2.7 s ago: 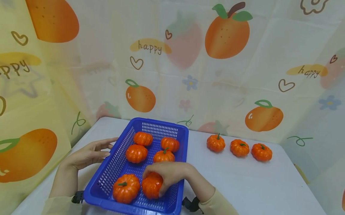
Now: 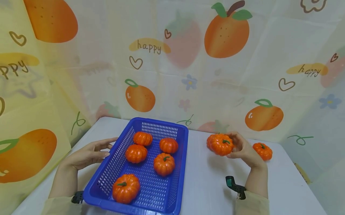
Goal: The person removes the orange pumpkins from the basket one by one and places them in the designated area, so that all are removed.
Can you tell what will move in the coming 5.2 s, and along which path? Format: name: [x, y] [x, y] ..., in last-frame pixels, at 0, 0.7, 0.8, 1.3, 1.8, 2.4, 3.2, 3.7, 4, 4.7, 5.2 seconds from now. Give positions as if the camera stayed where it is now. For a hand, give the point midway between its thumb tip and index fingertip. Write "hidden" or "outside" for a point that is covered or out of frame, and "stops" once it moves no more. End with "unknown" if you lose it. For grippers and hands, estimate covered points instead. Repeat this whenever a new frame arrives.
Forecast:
small orange pumpkin: [222, 145] [217, 159] [217, 160] [218, 164] stops
right hand: [222, 144] [218, 158] [218, 159] [219, 162] [219, 161] [225, 153] [213, 139] [180, 144] [163, 152] [125, 152] [117, 173]

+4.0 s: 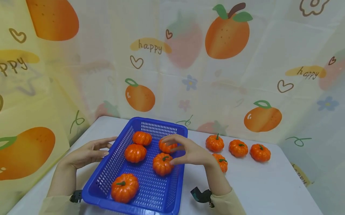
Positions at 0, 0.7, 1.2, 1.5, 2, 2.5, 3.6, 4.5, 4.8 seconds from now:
small orange pumpkin: [125, 188] [125, 188] [125, 188] [125, 188] [125, 189] [128, 189] [134, 151] [208, 142] [232, 142]
right hand: [162, 151] [124, 151] [116, 172] [123, 181] [123, 184] [126, 184] [133, 150] [207, 142] [230, 143]

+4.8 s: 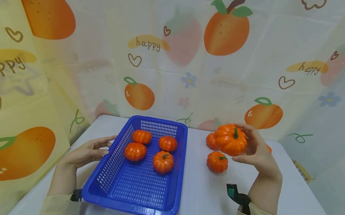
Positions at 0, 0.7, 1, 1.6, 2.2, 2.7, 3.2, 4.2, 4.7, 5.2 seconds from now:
small orange pumpkin: [231, 140] [259, 145] [255, 152] [246, 160] [242, 165] stops
right hand: [230, 141] [256, 144] [252, 150] [243, 158] [242, 164] [242, 164] [254, 154] [221, 136] [182, 137] [159, 146]

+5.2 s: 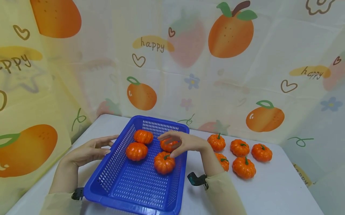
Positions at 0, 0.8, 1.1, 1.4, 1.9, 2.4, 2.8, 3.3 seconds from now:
small orange pumpkin: [164, 163] [161, 167] [159, 169] [157, 168] [154, 161] [168, 147] [183, 143] [211, 136]
right hand: [161, 147] [154, 165] [153, 170] [152, 167] [149, 159] [164, 145] [180, 139] [210, 134]

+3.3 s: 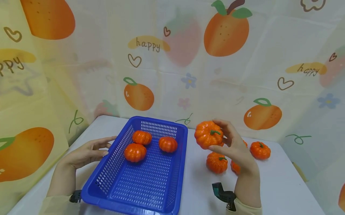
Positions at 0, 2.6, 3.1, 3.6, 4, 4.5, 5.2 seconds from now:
small orange pumpkin: [209, 135] hidden [267, 168] stops

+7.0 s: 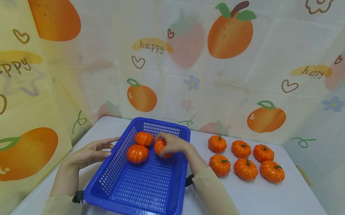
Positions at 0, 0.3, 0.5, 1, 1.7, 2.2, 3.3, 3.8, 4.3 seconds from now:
small orange pumpkin: [163, 148] [162, 141] [163, 138] [169, 135] [193, 141] [214, 152] [225, 188] [225, 193] [225, 193]
right hand: [155, 147] [155, 140] [157, 138] [164, 133] [189, 139] [211, 149] [223, 184] [222, 187] [225, 185]

